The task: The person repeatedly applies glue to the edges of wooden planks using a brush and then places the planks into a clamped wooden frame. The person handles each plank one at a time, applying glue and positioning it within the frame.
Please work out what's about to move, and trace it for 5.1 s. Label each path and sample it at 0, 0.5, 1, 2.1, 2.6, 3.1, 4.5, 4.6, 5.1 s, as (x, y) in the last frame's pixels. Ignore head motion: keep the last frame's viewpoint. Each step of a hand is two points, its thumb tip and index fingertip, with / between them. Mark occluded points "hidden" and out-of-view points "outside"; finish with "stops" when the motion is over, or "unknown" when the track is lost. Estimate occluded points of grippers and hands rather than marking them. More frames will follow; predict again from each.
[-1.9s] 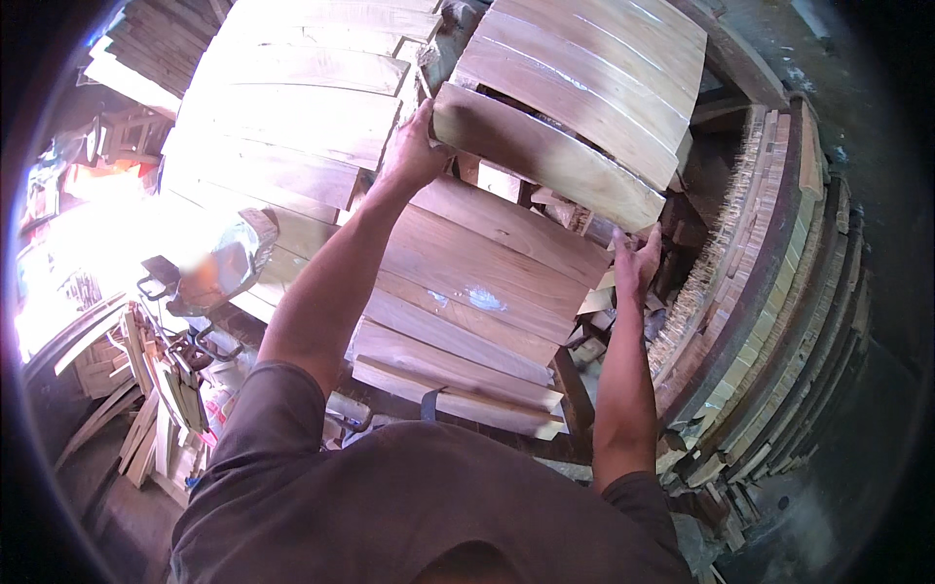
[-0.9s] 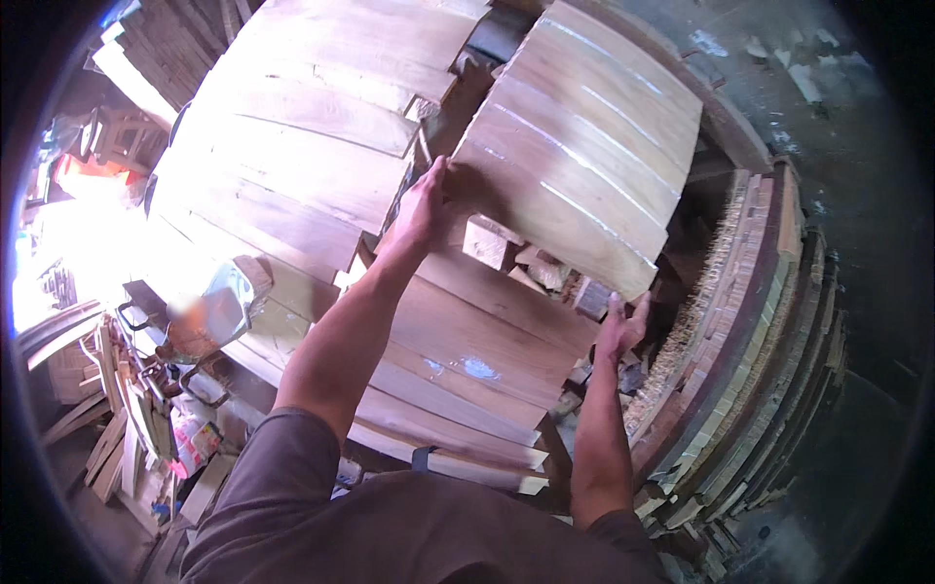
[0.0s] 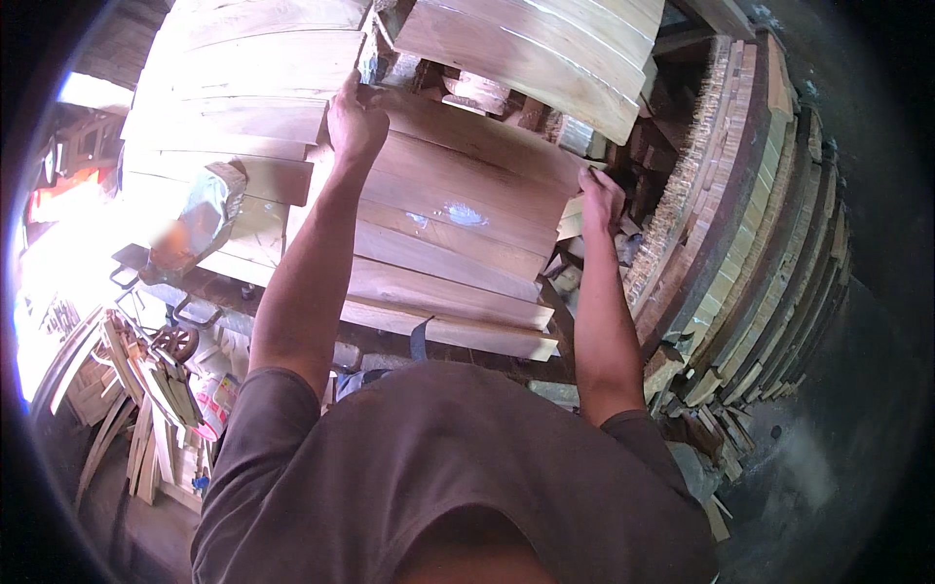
pale wooden plank: (482, 139) (471, 164) (442, 221) (445, 186) hidden hidden (459, 174) stops
glue brush: hidden hidden hidden hidden (223, 196) (234, 175) (391, 196) (414, 202) (517, 223)
left hand: (373, 98)/(353, 72) (329, 126)/(279, 121) (325, 221)/(313, 198) (296, 291)/(293, 277) (300, 291)/(295, 284) (305, 294)/(295, 281) (290, 291)/(286, 275) stops
right hand: (582, 170)/(584, 170) (578, 206)/(589, 195) (550, 266)/(561, 249) (526, 220)/(521, 189) (231, 196)/(226, 186) (237, 156)/(245, 160) (398, 192)/(411, 186) (426, 198)/(437, 193) (531, 228)/(538, 221)

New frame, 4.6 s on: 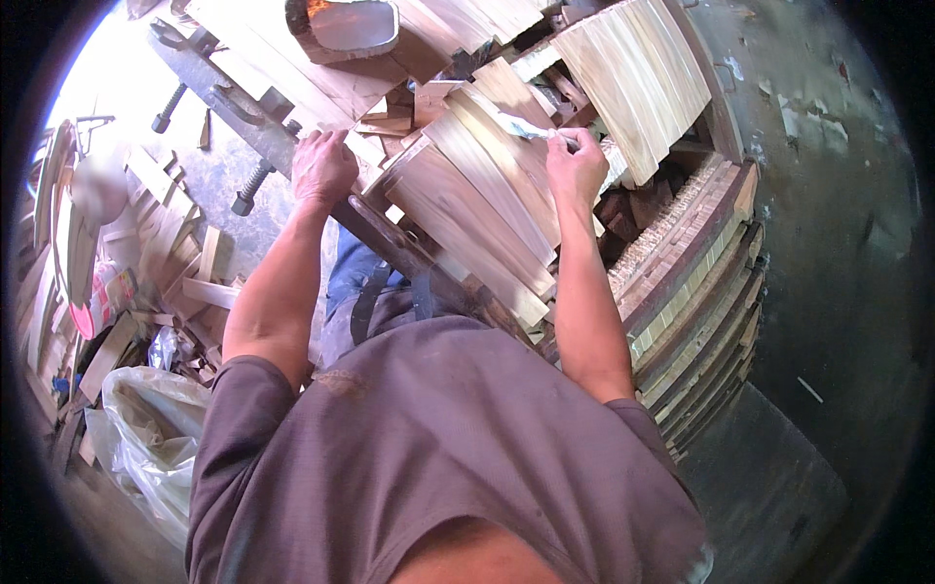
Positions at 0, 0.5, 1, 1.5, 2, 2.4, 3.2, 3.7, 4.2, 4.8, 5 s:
glue brush: (538, 133) (586, 190) (602, 224) (624, 242) (563, 165) (493, 85) (606, 228) (597, 217) (458, 55) hidden hidden
left hand: (343, 149)/(344, 133) (340, 146)/(342, 131) (337, 144)/(340, 131) (338, 145)/(340, 131) (341, 149)/(341, 133) (343, 148)/(345, 139) (342, 146)/(341, 131) (342, 149)/(342, 131) (344, 153)/(344, 140) (367, 135)/(366, 117) (424, 112)/(425, 89)
right hand: (553, 134)/(559, 136) (596, 196)/(600, 194) (615, 235)/(619, 235) (633, 254)/(641, 250) (572, 182)/(580, 166) (503, 90)/(509, 80) (613, 248)/(619, 234) (600, 226)/(608, 213) (449, 58)/(459, 49) (537, 209)/(547, 195) (569, 248)/(584, 246)

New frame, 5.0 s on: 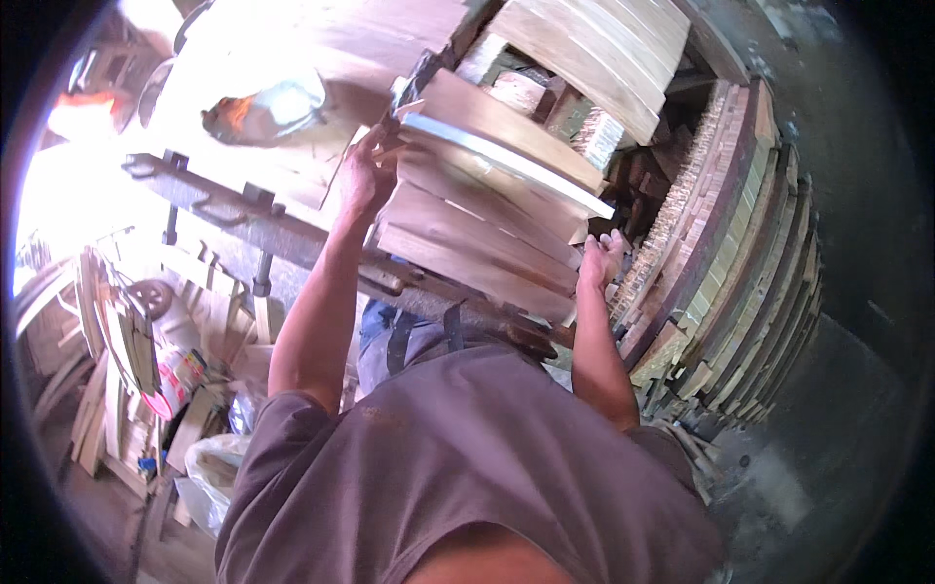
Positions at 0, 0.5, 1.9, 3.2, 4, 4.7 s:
pale wooden plank: (501, 168) (554, 124) (559, 90) stops
pale wooden plank: (514, 126) (514, 126) (538, 135) (463, 191) stops
glue brush: hidden hidden hidden hidden (304, 91) (366, 92)
left hand: (389, 153)/(382, 130) (456, 79)/(431, 50) (449, 78)/(418, 57) (338, 211)/(337, 194) (348, 219)/(343, 206) (345, 213)/(342, 199)
right hand: (590, 235)/(606, 229) (615, 179)/(614, 183) (607, 187)/(608, 188) (482, 153)/(478, 125) (305, 89)/(309, 87) (399, 75)/(389, 86)

